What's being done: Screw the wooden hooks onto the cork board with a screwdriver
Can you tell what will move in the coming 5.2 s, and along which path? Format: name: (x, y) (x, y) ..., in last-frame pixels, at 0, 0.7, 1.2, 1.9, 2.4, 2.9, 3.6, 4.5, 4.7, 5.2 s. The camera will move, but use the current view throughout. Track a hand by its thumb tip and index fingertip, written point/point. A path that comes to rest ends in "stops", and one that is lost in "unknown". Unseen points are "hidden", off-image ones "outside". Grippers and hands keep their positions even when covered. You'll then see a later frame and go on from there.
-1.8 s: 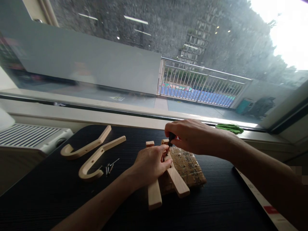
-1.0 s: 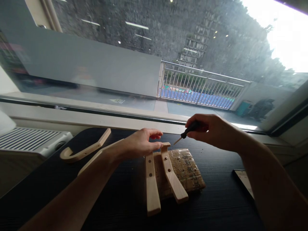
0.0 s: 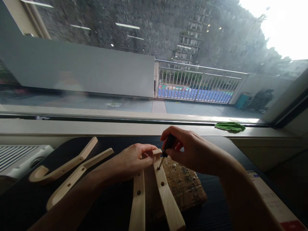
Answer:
black-handled screwdriver: (166, 151) (193, 140) (169, 165) (165, 165) (164, 166) (171, 132) (160, 158) (173, 155) (169, 166) (171, 161)
curved wooden hook: (164, 189) (166, 195) stops
curved wooden hook: (139, 197) (139, 197) (139, 201) (141, 202) (143, 202) (141, 201) (140, 204) (140, 218) stops
left hand: (159, 156)/(161, 157) (139, 153)/(136, 139) (147, 173)/(142, 153) (148, 176)/(149, 161) (149, 176)/(148, 162) (143, 170)/(135, 148) (147, 175)/(142, 153) (147, 188)/(158, 188) (150, 189)/(162, 188) (149, 191)/(162, 192)
right hand: (174, 151)/(164, 142) (189, 137)/(186, 122) (174, 166)/(173, 164) (170, 165)/(166, 165) (170, 165)/(167, 165) (176, 140)/(171, 134) (159, 161)/(152, 150) (172, 159)/(168, 157) (174, 162)/(168, 163) (170, 163)/(168, 162)

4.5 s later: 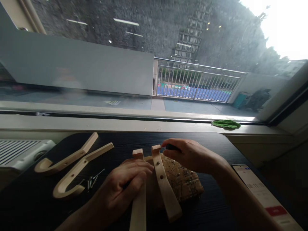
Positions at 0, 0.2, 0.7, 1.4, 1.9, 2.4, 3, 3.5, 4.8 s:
black-handled screwdriver: (169, 148) (166, 158) (168, 154) (171, 148) (198, 192) (209, 186) (167, 140) (165, 145) (161, 144)
curved wooden hook: (140, 202) (141, 203) (139, 204) (140, 204) (141, 197) (140, 190) stops
left hand: (146, 176)/(156, 177) (148, 177)/(160, 177) (147, 179)/(159, 180) (147, 180)/(159, 181) (136, 181)/(145, 180) (160, 141)/(161, 140) (160, 150)/(161, 150) (158, 154)/(161, 157) (158, 154)/(157, 160)
right hand: (168, 151)/(165, 150) (170, 154)/(165, 156) (167, 155)/(165, 155) (164, 155)/(162, 154) (194, 197)/(181, 178) (192, 211)/(170, 192) (169, 142)/(164, 138) (170, 145)/(163, 139) (168, 144)/(152, 131)

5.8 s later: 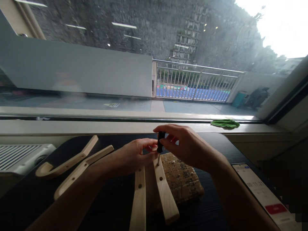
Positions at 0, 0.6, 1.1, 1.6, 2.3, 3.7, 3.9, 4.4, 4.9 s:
left hand: (160, 153)/(165, 148) (163, 152)/(166, 148) (163, 151)/(166, 154) (163, 151)/(166, 154) (163, 151)/(166, 154) (164, 152)/(165, 158) (163, 151)/(168, 155) stops
right hand: (167, 141)/(154, 132) (160, 143)/(154, 133) (162, 140)/(154, 134) (165, 137)/(153, 136) (166, 139)/(154, 137) (164, 139)/(157, 137) (164, 140)/(154, 130) (168, 138)/(155, 137) (169, 139)/(155, 134)

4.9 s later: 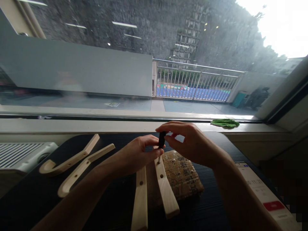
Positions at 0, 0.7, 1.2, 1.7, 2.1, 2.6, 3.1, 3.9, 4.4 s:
right hand: (170, 137)/(155, 132) (165, 139)/(158, 134) (168, 136)/(157, 133) (163, 139)/(160, 134) (169, 137)/(157, 136) (164, 138)/(157, 136) (168, 138)/(156, 135) stops

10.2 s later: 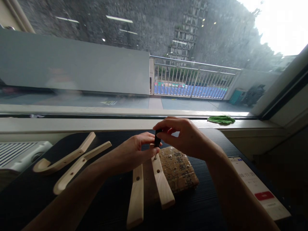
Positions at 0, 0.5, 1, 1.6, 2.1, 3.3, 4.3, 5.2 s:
left hand: (160, 148)/(163, 154) (160, 148)/(165, 152) (160, 148)/(164, 153) (161, 147)/(163, 153) (161, 148)/(163, 153) (153, 141)/(155, 134) (156, 147)/(164, 141) (155, 148)/(164, 142)

